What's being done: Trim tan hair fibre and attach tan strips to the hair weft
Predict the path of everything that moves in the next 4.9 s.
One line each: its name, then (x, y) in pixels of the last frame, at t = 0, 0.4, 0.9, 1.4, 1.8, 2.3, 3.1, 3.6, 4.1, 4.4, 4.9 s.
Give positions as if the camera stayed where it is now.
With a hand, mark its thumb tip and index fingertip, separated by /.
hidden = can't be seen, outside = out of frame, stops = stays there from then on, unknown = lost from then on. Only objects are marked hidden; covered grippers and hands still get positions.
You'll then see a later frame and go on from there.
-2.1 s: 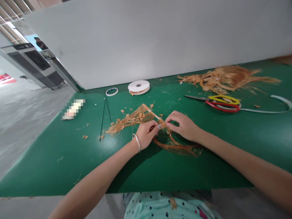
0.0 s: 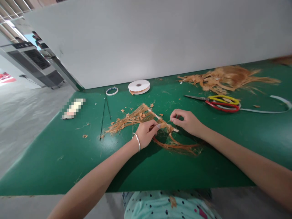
right hand: (172, 119)/(173, 122) (173, 114)/(172, 117) (172, 113)/(174, 118) (166, 124)/(167, 127) (169, 124)/(170, 127) (170, 123)/(172, 125) (172, 120)/(173, 122) (168, 124)/(170, 127) (167, 126)/(168, 128) (171, 123)/(173, 125) (167, 128)/(169, 128)

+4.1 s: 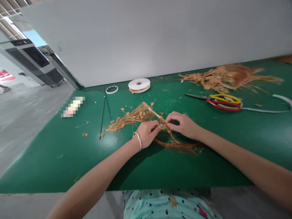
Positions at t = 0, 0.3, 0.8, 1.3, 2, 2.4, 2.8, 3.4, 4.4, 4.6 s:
left hand: (162, 125)/(157, 134) (161, 125)/(156, 133) (163, 126)/(157, 134) (162, 125)/(157, 133) (158, 121)/(154, 130) (161, 123)/(157, 132) (159, 122)/(156, 131) (160, 122)/(157, 131) (157, 121)/(155, 129) (157, 121)/(155, 130)
right hand: (167, 125)/(168, 127) (171, 122)/(173, 124) (167, 127)/(170, 127) (170, 124)/(171, 125) (174, 113)/(178, 115) (165, 121)/(165, 124) (172, 112)/(174, 117) (177, 107)/(182, 111) (213, 88)/(223, 90) (216, 88)/(227, 93)

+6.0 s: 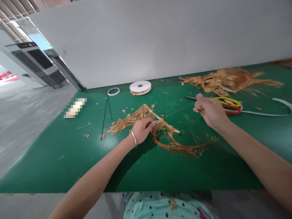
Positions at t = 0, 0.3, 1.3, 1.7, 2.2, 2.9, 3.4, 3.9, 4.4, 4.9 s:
short frayed tan strip: (158, 123) (158, 123) (158, 122) (158, 123) (157, 122) (151, 115) (118, 102) (168, 123) (156, 119) (148, 114)
left hand: (156, 122)/(153, 129) (155, 122)/(153, 130) (156, 122)/(152, 130) (155, 122)/(153, 129) (153, 121)/(153, 129) (147, 115)/(147, 123) (117, 104)/(121, 107) (163, 124)/(164, 128) (154, 119)/(153, 126) (147, 114)/(146, 120)
right hand: (198, 95)/(206, 109) (214, 86)/(215, 106) (192, 103)/(187, 98) (206, 91)/(188, 88) (216, 85)/(206, 99) (222, 98)/(222, 94) (206, 104)/(204, 98) (169, 129)/(157, 128) (194, 98)/(195, 113) (191, 105)/(194, 108)

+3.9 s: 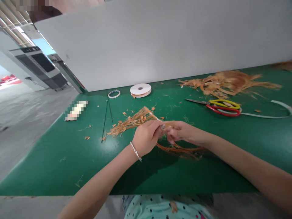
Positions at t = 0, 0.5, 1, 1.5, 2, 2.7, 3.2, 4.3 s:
short frayed tan strip: (168, 126) (156, 121) (149, 116) (130, 106) (162, 123) (154, 119) (136, 111) (146, 113)
left hand: (163, 126)/(164, 131) (154, 122)/(154, 128) (147, 116)/(146, 122) (129, 107)/(128, 111) (158, 123)/(159, 126) (153, 118)/(150, 125) (134, 108)/(132, 113) (146, 112)/(143, 120)
right hand: (169, 132)/(157, 130) (193, 101)/(194, 115) (190, 107)/(194, 111) (236, 82)/(231, 94) (168, 128)/(159, 118) (189, 107)/(194, 121) (189, 105)/(191, 112) (181, 119)/(188, 132)

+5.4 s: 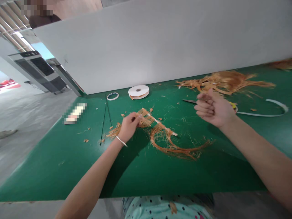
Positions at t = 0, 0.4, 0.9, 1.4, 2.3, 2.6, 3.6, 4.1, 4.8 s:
short frayed tan strip: (144, 116) (144, 113) (139, 113) (120, 108) (159, 128) (148, 119) (132, 109) (127, 109) (126, 109)
left hand: (142, 116)/(138, 121) (141, 113)/(141, 121) (138, 112)/(136, 117) (117, 106)/(116, 110) (156, 126)/(153, 134) (146, 118)/(144, 126) (132, 111)/(131, 116) stops
right hand: (206, 90)/(201, 99) (167, 138)/(165, 147) (204, 92)/(208, 105) (194, 109)/(200, 108) (183, 122)/(159, 120) (187, 109)/(200, 121) (216, 85)/(218, 103) (199, 106)/(201, 106) (254, 76)/(243, 91)

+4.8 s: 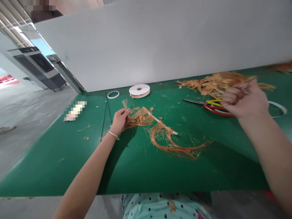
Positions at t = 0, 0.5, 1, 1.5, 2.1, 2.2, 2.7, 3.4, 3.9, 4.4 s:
short frayed tan strip: (127, 107) (117, 106) (105, 105) (118, 103) (141, 110) (141, 110) (144, 112) (159, 118) (150, 110) (147, 115)
left hand: (131, 109)/(130, 115) (119, 105)/(119, 111) (105, 106)/(107, 109) (119, 103)/(121, 109) (142, 112)/(142, 118) (142, 112)/(143, 118) (141, 114)/(144, 117) (163, 119)/(163, 121) (151, 113)/(152, 110) (144, 114)/(145, 119)
right hand: (255, 76)/(244, 91) outside/(285, 87) (277, 91)/(275, 93) (229, 88)/(219, 98) (216, 98)/(214, 101) (213, 97)/(214, 105) (219, 96)/(219, 99) (163, 118)/(160, 116) (163, 114)/(165, 120) (150, 110)/(149, 111)

